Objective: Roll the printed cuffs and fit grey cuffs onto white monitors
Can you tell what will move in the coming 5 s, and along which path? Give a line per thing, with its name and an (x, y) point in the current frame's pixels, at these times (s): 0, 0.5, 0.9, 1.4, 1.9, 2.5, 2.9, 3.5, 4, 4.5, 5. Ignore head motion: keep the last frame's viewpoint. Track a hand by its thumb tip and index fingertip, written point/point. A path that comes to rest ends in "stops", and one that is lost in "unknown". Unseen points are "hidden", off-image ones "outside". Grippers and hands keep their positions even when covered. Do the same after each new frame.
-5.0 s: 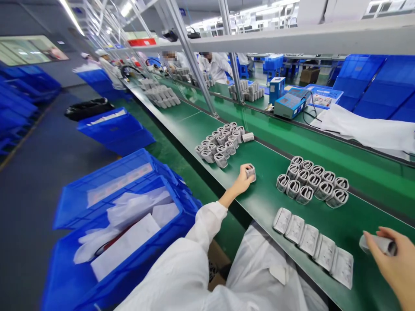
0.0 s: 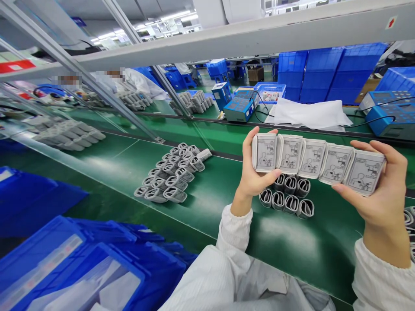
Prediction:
row of printed grey cuffs: (313, 159) (313, 160) (312, 159) (311, 159) (310, 160) (307, 159) (305, 159) (297, 158) (296, 159) (290, 222) (294, 229)
left hand: (281, 179)/(257, 129) (279, 183)/(255, 128) (279, 180)/(253, 127) (278, 179)/(252, 128) (274, 176)/(251, 128) (273, 169)/(253, 128) (262, 166)/(248, 127) (256, 162)/(244, 127) (260, 165)/(246, 127) (264, 224)/(265, 216) (288, 243)/(287, 220)
right hand: (324, 188)/(371, 142) (323, 188)/(369, 142) (323, 188)/(367, 142) (325, 184)/(365, 143) (323, 181)/(357, 144) (324, 181)/(357, 145) (324, 181)/(354, 147) (322, 182)/(352, 148) (323, 184)/(352, 148) (320, 235)/(319, 237) (299, 239)/(295, 218)

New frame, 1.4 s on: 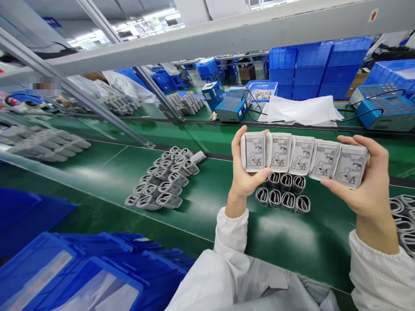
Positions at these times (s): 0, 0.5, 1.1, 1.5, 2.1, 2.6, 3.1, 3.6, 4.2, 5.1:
row of printed grey cuffs: (303, 155) (302, 156) (299, 156) (297, 156) (290, 155) (289, 156) (288, 218) (292, 225) (288, 233) (253, 201)
rolled grey cuff: hidden hidden hidden hidden hidden hidden hidden hidden (256, 206) (215, 182)
left hand: (271, 178)/(242, 127) (266, 175)/(242, 128) (265, 168)/(244, 127) (254, 166)/(238, 127) (249, 162)/(234, 126) (252, 164)/(236, 126) (262, 223)/(262, 215) (287, 239)/(284, 217) (270, 222)/(264, 202) (224, 189)/(220, 178)
right hand: (317, 179)/(354, 136) (316, 176)/(346, 138) (317, 176)/(346, 139) (316, 176)/(343, 141) (315, 178)/(342, 142) (316, 179)/(342, 142) (316, 229)/(316, 231) (297, 234)/(293, 214) (296, 238)/(295, 233) (305, 233)/(308, 211)

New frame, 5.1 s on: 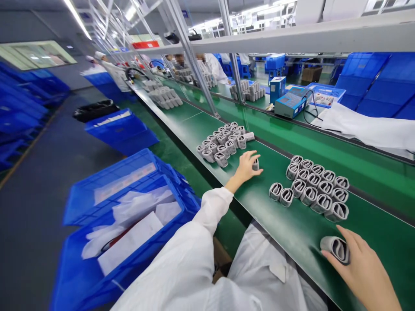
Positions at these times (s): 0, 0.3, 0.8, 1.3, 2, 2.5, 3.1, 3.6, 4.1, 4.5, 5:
row of printed grey cuffs: (281, 194) (281, 197) (296, 215) (352, 192) (367, 182) (360, 180) (360, 179) (359, 178) (361, 177) stops
rolled grey cuff: (255, 163) (251, 150) stops
left hand: (261, 173)/(261, 162) (281, 212)/(282, 194) (290, 223)/(288, 198) (320, 172)/(324, 153) (340, 150)/(340, 152) (333, 147)/(336, 151) (337, 148)/(334, 150) stops
right hand: (327, 249)/(337, 232) (320, 241)/(327, 228) (303, 229)/(306, 210) (413, 202)/(398, 190) outside/(413, 177) outside/(410, 177) outside/(411, 178) outside outside outside outside

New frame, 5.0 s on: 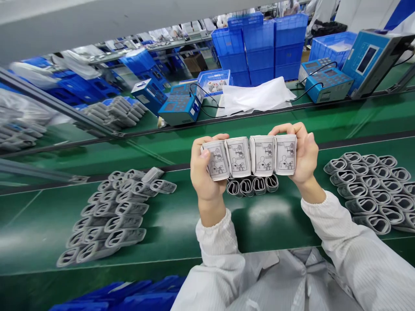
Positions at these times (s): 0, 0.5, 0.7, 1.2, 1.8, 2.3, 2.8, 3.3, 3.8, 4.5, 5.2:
row of printed grey cuffs: (250, 156) (253, 156) (253, 155) (253, 154) (261, 152) (260, 152) (260, 153) stops
left hand: (204, 148)/(212, 145) (199, 147)/(211, 148) (198, 148)/(211, 149) (196, 148)/(211, 146) (212, 144)/(216, 148) (207, 143)/(214, 148) (203, 144)/(213, 149) (198, 150)/(213, 150) (197, 150)/(214, 149) (193, 148)/(214, 149) (193, 148)/(215, 149)
right hand: (312, 126)/(291, 142) (315, 124)/(293, 140) (313, 124)/(293, 139) (307, 124)/(291, 140) (286, 129)/(287, 137) stops

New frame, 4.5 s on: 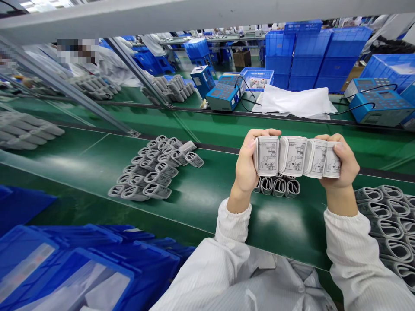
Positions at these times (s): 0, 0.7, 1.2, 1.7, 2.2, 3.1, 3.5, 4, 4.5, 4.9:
row of printed grey cuffs: (302, 156) (302, 157) (301, 157) (300, 156) (300, 158) (295, 159) (292, 158) (294, 158) (292, 159) (291, 158)
left hand: (253, 135)/(265, 141) (253, 135)/(266, 141) (252, 135)/(265, 141) (260, 135)/(259, 143) (260, 137)/(257, 144) (257, 136)/(257, 141) stops
right hand: (337, 143)/(332, 151) (337, 143)/(331, 152) (336, 143)/(332, 152) (336, 143)/(330, 153) (336, 145)/(331, 153) (363, 145)/(338, 157) (366, 145)/(333, 158) (361, 144)/(333, 158) (351, 145)/(329, 159) (371, 148)/(333, 158)

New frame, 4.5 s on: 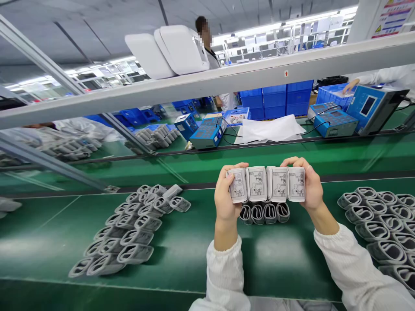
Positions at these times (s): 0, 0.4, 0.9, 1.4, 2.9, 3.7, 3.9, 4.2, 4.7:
row of printed grey cuffs: (268, 184) (269, 184) (270, 183) (269, 184) (241, 231) (247, 241) stops
batch of rolled grey cuffs: (383, 229) (383, 229) (383, 229) (383, 229) (396, 232) (323, 214) (313, 209) (322, 215) (326, 216)
block of rolled grey cuffs: (263, 213) (263, 213) (263, 213) (263, 213) (239, 197) (239, 200) stops
left hand: (233, 170)/(236, 175) (231, 171)/(234, 175) (230, 170)/(233, 174) (230, 171)/(233, 176) (259, 207)/(258, 194) (320, 273)/(320, 232) (310, 254)/(313, 224) (314, 251)/(313, 224) (303, 239)/(319, 231)
right hand: (307, 163)/(298, 176) (319, 163)/(300, 176) (321, 164)/(299, 175) (318, 164)/(299, 175) outside (349, 266)/(346, 232) (330, 255)/(328, 222) (357, 298)/(354, 266) (332, 227)/(330, 205)

